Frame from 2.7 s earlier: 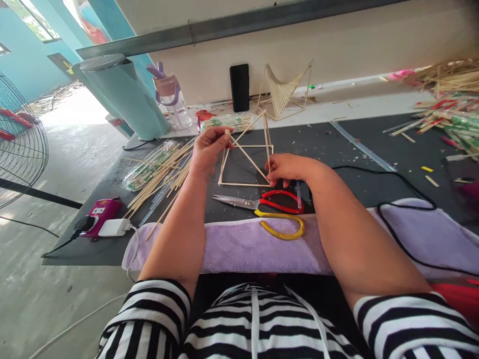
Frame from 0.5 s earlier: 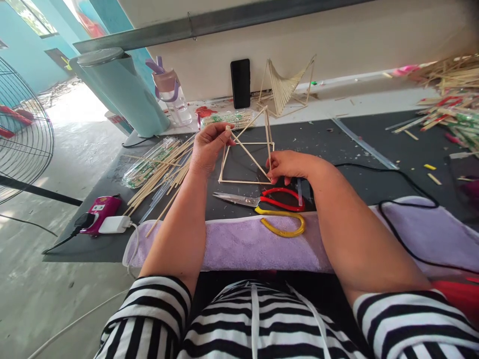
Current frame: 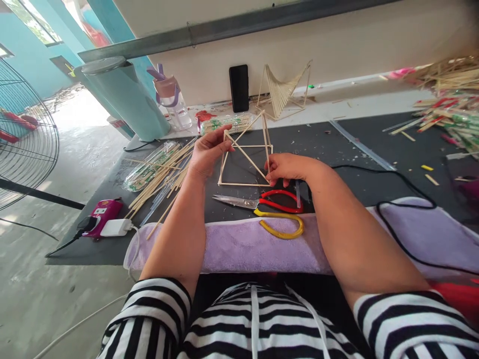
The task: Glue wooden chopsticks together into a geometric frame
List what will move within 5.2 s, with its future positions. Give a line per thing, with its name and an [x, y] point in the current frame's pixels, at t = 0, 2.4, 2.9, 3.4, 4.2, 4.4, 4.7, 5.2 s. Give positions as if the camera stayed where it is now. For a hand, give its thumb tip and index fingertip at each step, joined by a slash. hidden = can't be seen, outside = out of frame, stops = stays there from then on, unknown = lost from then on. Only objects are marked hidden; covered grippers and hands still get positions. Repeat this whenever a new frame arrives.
red and yellow scissors: [263, 206] [263, 206] [263, 206] [263, 206] [263, 206] [264, 208] [262, 210] [227, 217]
blue hot glue gun: hidden [312, 175] [312, 175] [305, 171] [328, 170] [334, 175] stops
left hand: [232, 143]/[230, 127] [192, 142]/[197, 151] [193, 149]/[194, 150] [208, 164]/[208, 163] [202, 153]/[203, 153] [172, 121]/[175, 120] [110, 103]/[107, 99] [162, 188]/[160, 193]
right hand: [267, 179]/[266, 173] [307, 126]/[309, 110] [312, 138]/[310, 135] [309, 176]/[301, 160] [322, 176]/[314, 163] [288, 207]/[273, 197] [282, 212]/[265, 203] [246, 226]/[239, 212]

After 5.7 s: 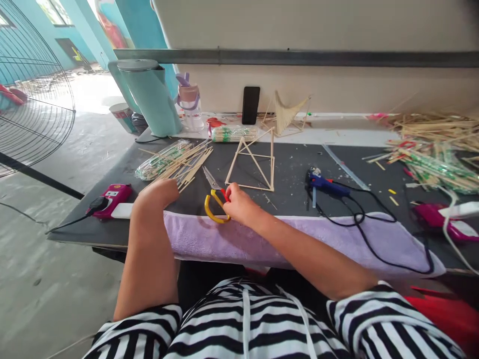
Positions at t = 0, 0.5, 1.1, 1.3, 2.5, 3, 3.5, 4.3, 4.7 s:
red and yellow scissors: [216, 194] [174, 193] stops
single wooden chopstick: [194, 172] [213, 135] [240, 173] [255, 202] [222, 162] [223, 155] stops
left hand: [173, 199]/[174, 199] [204, 153]/[206, 149] [232, 190]/[232, 191] [242, 213]/[246, 209] [224, 171]/[226, 168] [226, 166]/[226, 164] stops
right hand: [226, 207]/[224, 196] [257, 162]/[258, 172] [267, 152]/[269, 149] [282, 149]/[282, 146] [276, 176]/[271, 169] [278, 178]/[273, 171] [279, 177]/[273, 172] [275, 182]/[273, 173] [282, 174]/[284, 157]

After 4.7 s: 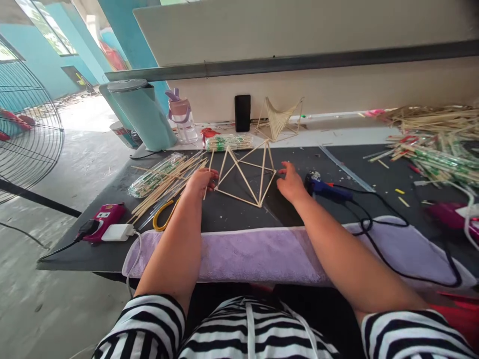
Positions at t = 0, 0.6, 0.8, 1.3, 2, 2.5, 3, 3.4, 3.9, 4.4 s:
single wooden chopstick: [213, 169] [212, 168] [211, 168] [208, 170] [206, 165] [204, 162] [201, 162] [200, 160] [200, 160] [185, 144]
right hand: [280, 181]/[281, 164] [272, 179]/[277, 158] [271, 180]/[277, 158] [273, 180]/[276, 158] [273, 182]/[275, 161] [271, 184]/[273, 163] [273, 184]/[273, 164] [280, 181]/[285, 160] [276, 183]/[278, 163] [287, 167]/[289, 148]

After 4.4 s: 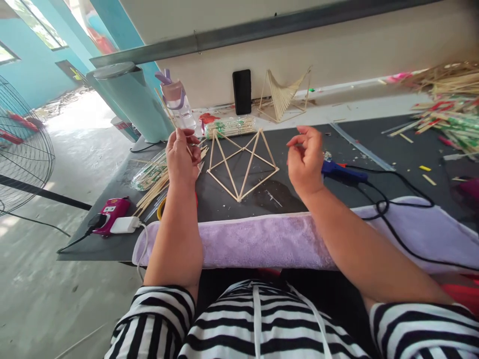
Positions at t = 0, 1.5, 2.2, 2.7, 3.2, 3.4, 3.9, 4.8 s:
single wooden chopstick: [178, 132] [222, 168] [226, 155] [223, 152] [228, 161] stops
left hand: [182, 128]/[194, 133] [203, 133]/[195, 134] [217, 110]/[214, 112] [212, 109]/[207, 116] [221, 120]/[215, 121] [223, 122]/[218, 122] [224, 123]/[219, 123] [223, 127]/[218, 127]
right hand: [293, 150]/[295, 127] [239, 196]/[244, 197] [257, 177]/[257, 180] [251, 185]/[252, 189] [248, 192]/[247, 185] [246, 197]/[243, 189] [243, 199]/[240, 193] [240, 196]/[239, 194]

